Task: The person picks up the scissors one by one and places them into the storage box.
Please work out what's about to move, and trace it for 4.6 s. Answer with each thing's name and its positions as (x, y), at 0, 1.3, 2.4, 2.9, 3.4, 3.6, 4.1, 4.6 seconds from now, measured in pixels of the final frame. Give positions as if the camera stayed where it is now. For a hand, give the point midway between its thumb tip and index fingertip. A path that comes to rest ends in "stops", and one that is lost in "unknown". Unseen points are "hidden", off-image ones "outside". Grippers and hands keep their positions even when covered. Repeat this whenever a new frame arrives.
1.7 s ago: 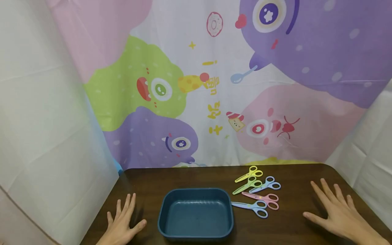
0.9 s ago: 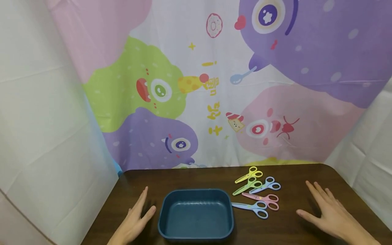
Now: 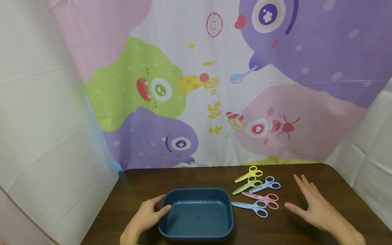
left hand: (169, 197) (163, 207) stops
right hand: (283, 185) (277, 184) (262, 195) (260, 200) (262, 200) (260, 200) (257, 200) (256, 201)

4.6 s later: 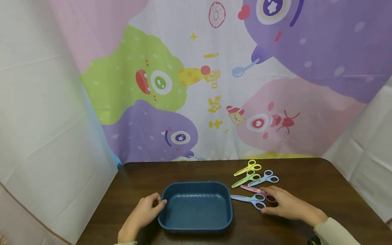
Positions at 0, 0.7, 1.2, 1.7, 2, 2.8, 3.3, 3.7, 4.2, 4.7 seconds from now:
right hand: (255, 195) (258, 197) (259, 195) (261, 193) (263, 191) stops

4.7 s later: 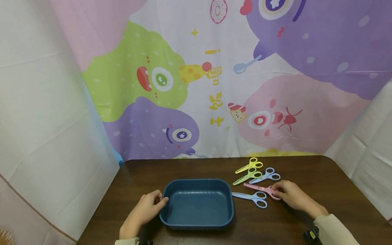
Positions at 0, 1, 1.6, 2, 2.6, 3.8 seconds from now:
pink scissors: (264, 189) (262, 187) (255, 183) (252, 183) (241, 180) (221, 181)
right hand: (266, 189) (262, 187) (257, 183) (254, 182) (244, 179) (226, 179)

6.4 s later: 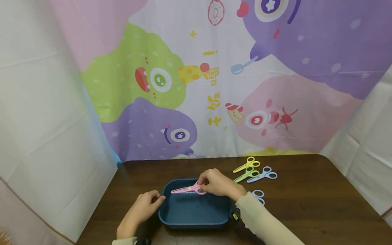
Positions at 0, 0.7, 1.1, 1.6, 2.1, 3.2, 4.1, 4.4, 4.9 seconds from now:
pink scissors: (192, 189) (191, 190) (190, 191) (187, 194) (188, 195) (192, 202) stops
right hand: (196, 184) (195, 185) (194, 186) (192, 188) (195, 191) (188, 180) (205, 167) (214, 168) (231, 170)

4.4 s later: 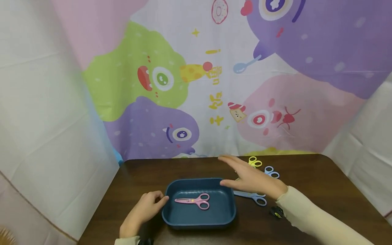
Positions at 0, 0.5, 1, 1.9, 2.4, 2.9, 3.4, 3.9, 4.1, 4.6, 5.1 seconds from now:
right hand: (216, 167) (233, 170) (246, 173) (256, 182) (257, 185) (255, 187) (253, 191) (252, 192) stops

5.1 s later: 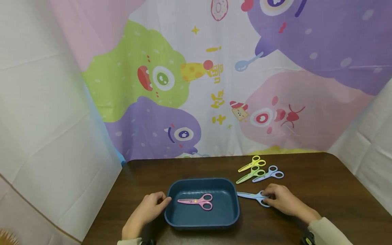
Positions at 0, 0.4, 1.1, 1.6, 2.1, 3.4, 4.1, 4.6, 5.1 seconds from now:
light blue scissors: (256, 197) (257, 194) (256, 186) (256, 180) (252, 179) (231, 181) (215, 183) (203, 188) (197, 190)
right hand: (256, 194) (258, 192) (258, 185) (258, 180) (254, 178) (234, 180) (220, 180) (209, 185) (203, 186)

